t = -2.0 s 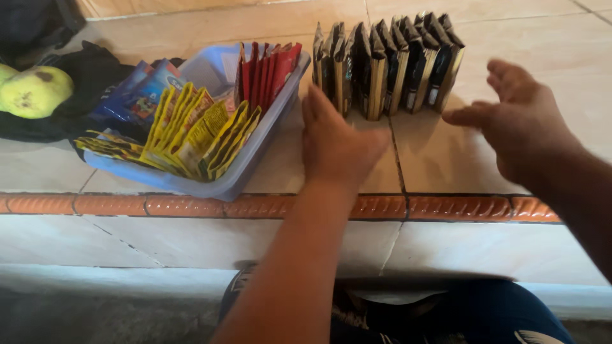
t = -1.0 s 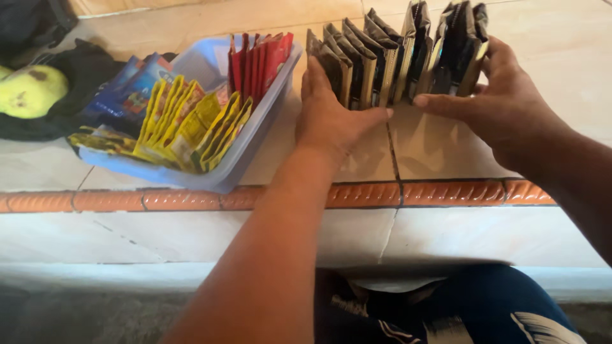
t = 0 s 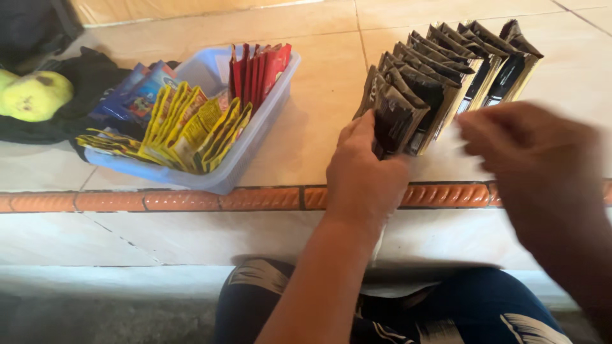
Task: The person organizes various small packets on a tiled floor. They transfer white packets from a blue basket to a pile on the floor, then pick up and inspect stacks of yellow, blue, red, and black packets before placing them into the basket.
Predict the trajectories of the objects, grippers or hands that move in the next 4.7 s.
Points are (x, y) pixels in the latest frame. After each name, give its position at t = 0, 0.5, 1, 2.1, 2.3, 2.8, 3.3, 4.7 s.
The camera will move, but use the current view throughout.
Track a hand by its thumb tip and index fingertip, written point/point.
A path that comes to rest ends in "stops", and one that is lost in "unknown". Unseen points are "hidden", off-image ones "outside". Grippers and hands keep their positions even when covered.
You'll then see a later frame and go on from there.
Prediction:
folded strip of black coffee packets: (445, 84) (444, 120) (426, 151) (395, 145) (391, 144) (388, 150) (361, 151) (358, 163)
left hand: (405, 148)/(378, 113) (385, 122)/(387, 142) (380, 175)/(378, 157) (337, 168)/(343, 170) (332, 175)/(343, 176) (330, 193)/(337, 192) (327, 163)/(336, 170) (353, 182)/(310, 156)
right hand: (470, 124)/(471, 125) (411, 168)/(416, 176) (436, 189)/(466, 128) (364, 230)/(361, 199) (387, 226)/(368, 196) (423, 150)/(440, 103) (366, 194)/(378, 184) (399, 159)/(421, 103)

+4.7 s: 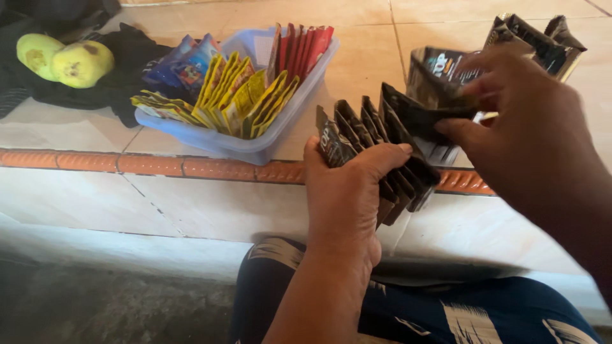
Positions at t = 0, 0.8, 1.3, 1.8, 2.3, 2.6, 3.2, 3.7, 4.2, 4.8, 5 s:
folded strip of black coffee packets: (411, 129) (424, 127) (426, 132) (429, 127) (436, 138) (435, 137) (427, 133) (472, 127) (601, 67) (577, 81) (567, 78)
left hand: (404, 149)/(353, 125) (409, 137)/(333, 137) (407, 141)/(335, 141) (408, 139)/(336, 139) (408, 137)/(337, 142) (408, 140)/(336, 140) (405, 138)/(335, 138) (435, 107)/(386, 127) (558, 39)/(499, 71) (579, 84)/(493, 52) (559, 71)/(490, 56)
right hand: (442, 135)/(472, 78) (469, 141)/(441, 133) (455, 136)/(502, 49) (483, 108)/(511, 86) (509, 111)/(491, 108) (538, 92)/(588, 50) (511, 120)/(512, 114) (419, 216)/(559, 97) (531, 139)/outside (569, 126)/(575, 107) (577, 125)/(588, 105)

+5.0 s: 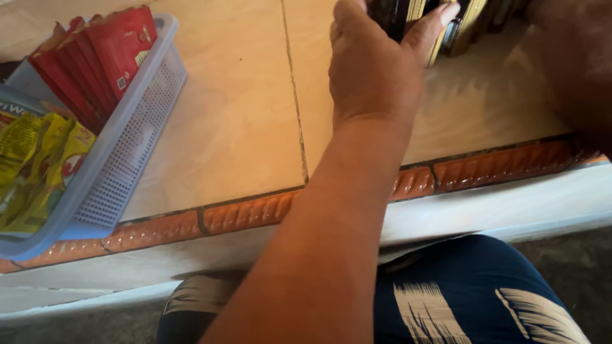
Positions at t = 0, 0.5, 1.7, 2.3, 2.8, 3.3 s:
folded strip of black coffee packets: (459, 19) outside stops
stack of red packets: (96, 63) (96, 63) (104, 49) (79, 18) (288, 35) (279, 63)
left hand: (448, 9)/(362, 2) (409, 53)/(339, 17) (60, 107)/(31, 79) outside (123, 64)/(119, 11) (201, 97)/(228, 93)
right hand: (504, 62)/(515, 31) (549, 20)/outside (429, 149)/(434, 156) (427, 146)/(432, 150) (337, 120)/(373, 57) (239, 157)/(300, 57)

